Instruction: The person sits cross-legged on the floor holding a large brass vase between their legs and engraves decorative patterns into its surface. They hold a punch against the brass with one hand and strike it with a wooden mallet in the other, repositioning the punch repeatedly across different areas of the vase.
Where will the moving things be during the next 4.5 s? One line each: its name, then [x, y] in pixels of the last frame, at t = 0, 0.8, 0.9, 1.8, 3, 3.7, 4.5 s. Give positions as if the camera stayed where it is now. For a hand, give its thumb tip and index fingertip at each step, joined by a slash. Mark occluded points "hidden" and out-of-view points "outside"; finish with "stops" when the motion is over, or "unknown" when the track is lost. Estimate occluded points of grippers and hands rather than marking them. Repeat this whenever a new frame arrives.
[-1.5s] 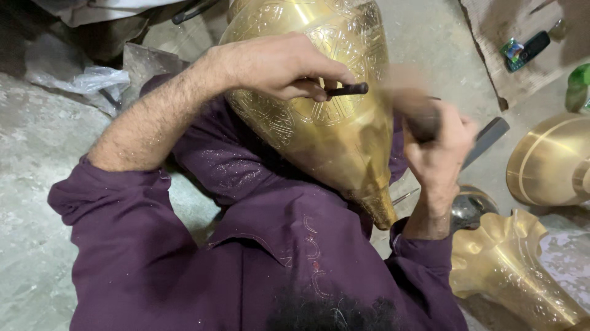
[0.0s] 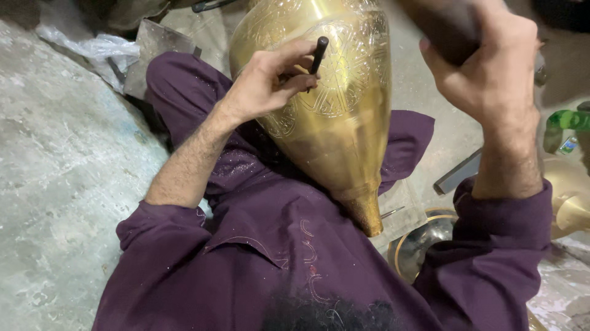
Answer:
dark metal engraving punch: [316, 63] [324, 57] [323, 59] [328, 56] [313, 60] [325, 71] [342, 96]
wooden bar mallet: [447, 26] [408, 34] [408, 36] [402, 44] [376, 21] [382, 50] [466, 136]
left hand: [311, 79]/[321, 43] [317, 75]/[328, 43] [317, 77]/[329, 43] [318, 75]/[333, 38] [309, 76]/[314, 44] [322, 86]/[336, 54] [322, 104]/[351, 92]
right hand: [428, 46]/[451, 23] [420, 54]/[445, 29] [421, 52]/[441, 28] [417, 63]/[438, 41] [375, 33]/[405, 3] [404, 68]/[418, 41] [412, 138]/[432, 128]

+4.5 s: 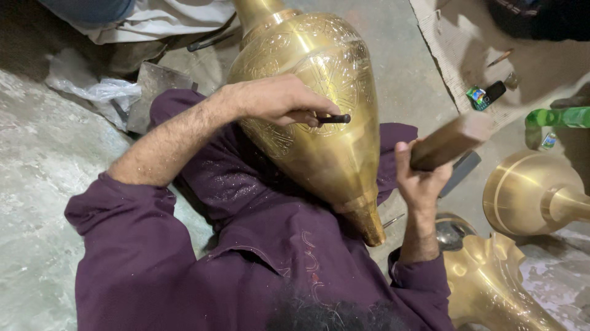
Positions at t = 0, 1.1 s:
dark metal engraving punch: [332, 120] [286, 77]
wooden bar mallet: [446, 144] [422, 173]
left hand: [315, 128]/[340, 115] [287, 94]/[297, 60]
right hand: [399, 150]/[416, 140] [387, 159]/[398, 155]

